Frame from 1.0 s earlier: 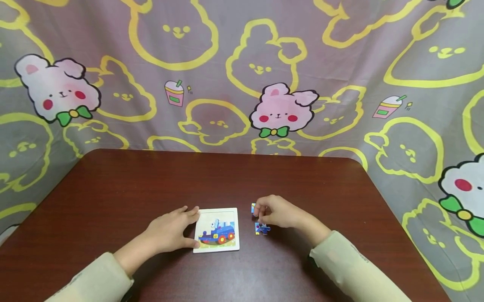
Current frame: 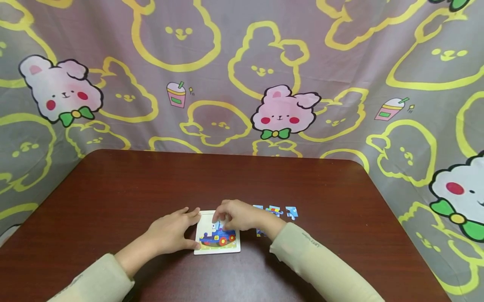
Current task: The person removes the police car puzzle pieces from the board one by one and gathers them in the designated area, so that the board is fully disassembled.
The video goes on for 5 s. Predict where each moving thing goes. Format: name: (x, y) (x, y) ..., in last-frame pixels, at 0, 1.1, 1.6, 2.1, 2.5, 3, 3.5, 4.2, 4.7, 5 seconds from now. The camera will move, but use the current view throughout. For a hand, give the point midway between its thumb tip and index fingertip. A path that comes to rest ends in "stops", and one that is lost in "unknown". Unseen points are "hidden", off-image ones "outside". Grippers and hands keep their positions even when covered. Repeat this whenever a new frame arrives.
blue puzzle piece with eye and yellow badge: (218, 230) (218, 228) (217, 229) (217, 229) (218, 230) (217, 229) (217, 229) (229, 222) (250, 218) (264, 218)
right hand: (217, 227) (217, 228) (216, 228) (215, 235) (215, 235) (214, 235) (215, 229) (226, 220) (245, 215) (260, 215)

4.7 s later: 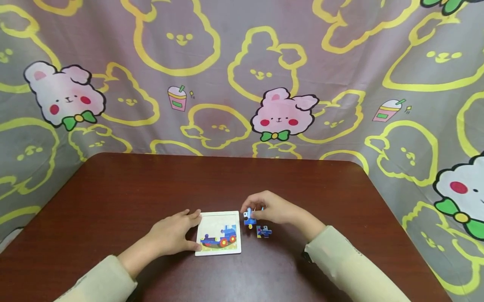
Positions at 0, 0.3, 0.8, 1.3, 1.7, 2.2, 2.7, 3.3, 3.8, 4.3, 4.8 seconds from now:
blue puzzle piece with eye and yellow badge: (250, 219) (264, 219) (280, 226) (281, 228) stops
right hand: (245, 216) (260, 216) (276, 223) (278, 223) (278, 219) (251, 221) (226, 228) (224, 236) (225, 236) (224, 233) (226, 230)

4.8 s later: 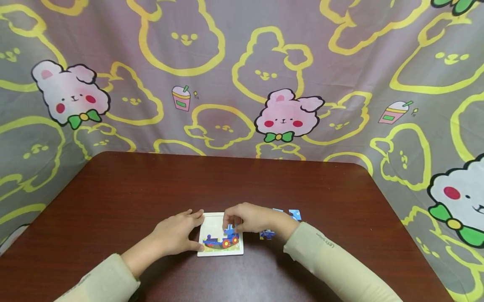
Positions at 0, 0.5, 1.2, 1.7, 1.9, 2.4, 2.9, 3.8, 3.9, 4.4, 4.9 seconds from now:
blue puzzle piece with car rear: (231, 231) (233, 229) (250, 225) (264, 223) (271, 223) (285, 226) (298, 230) stops
right hand: (229, 232) (229, 229) (247, 224) (263, 222) (269, 222) (284, 224) (295, 227) (299, 225) (299, 224) (269, 222) (230, 227)

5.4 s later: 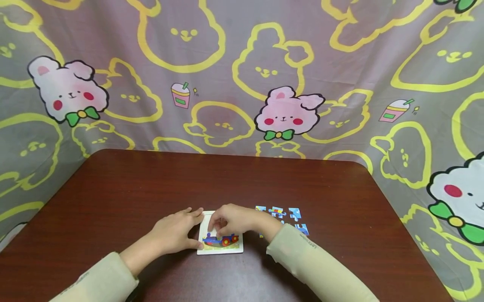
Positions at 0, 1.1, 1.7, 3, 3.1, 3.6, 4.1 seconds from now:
corner puzzle piece with front bumper: (209, 242) (208, 241) (208, 241) (225, 240) (229, 241) (249, 241) (266, 245)
right hand: (214, 236) (211, 240) (209, 238) (226, 234) (230, 235) (251, 235) (268, 241)

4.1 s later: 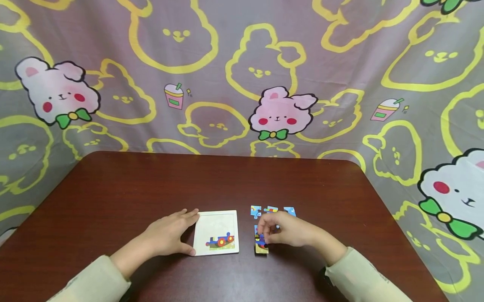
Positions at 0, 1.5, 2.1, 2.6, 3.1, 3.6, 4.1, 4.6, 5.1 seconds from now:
edge puzzle piece with red front wheel: (216, 243) (216, 243) (216, 243) (218, 243) (217, 242) (216, 242) (215, 245) (224, 244) (236, 240)
right hand: (263, 241) (240, 235) (221, 238) (223, 242) (222, 242) (219, 241) (217, 243) (226, 241) (240, 237)

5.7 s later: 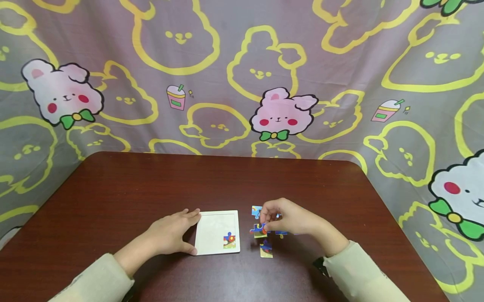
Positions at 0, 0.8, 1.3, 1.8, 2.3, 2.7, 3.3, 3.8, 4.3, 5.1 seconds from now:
edge puzzle piece with red front wheel: (259, 231) (282, 244) (285, 248) stops
corner puzzle piece with red rear wheel: (229, 242) (229, 242) (229, 242) (229, 242) (229, 242) (228, 242) (228, 241) (228, 240) (232, 239) (256, 236)
right hand: (264, 228) (285, 241) (288, 243) (272, 233) (238, 234) (228, 238) (226, 242) (226, 240) (229, 239) (254, 235)

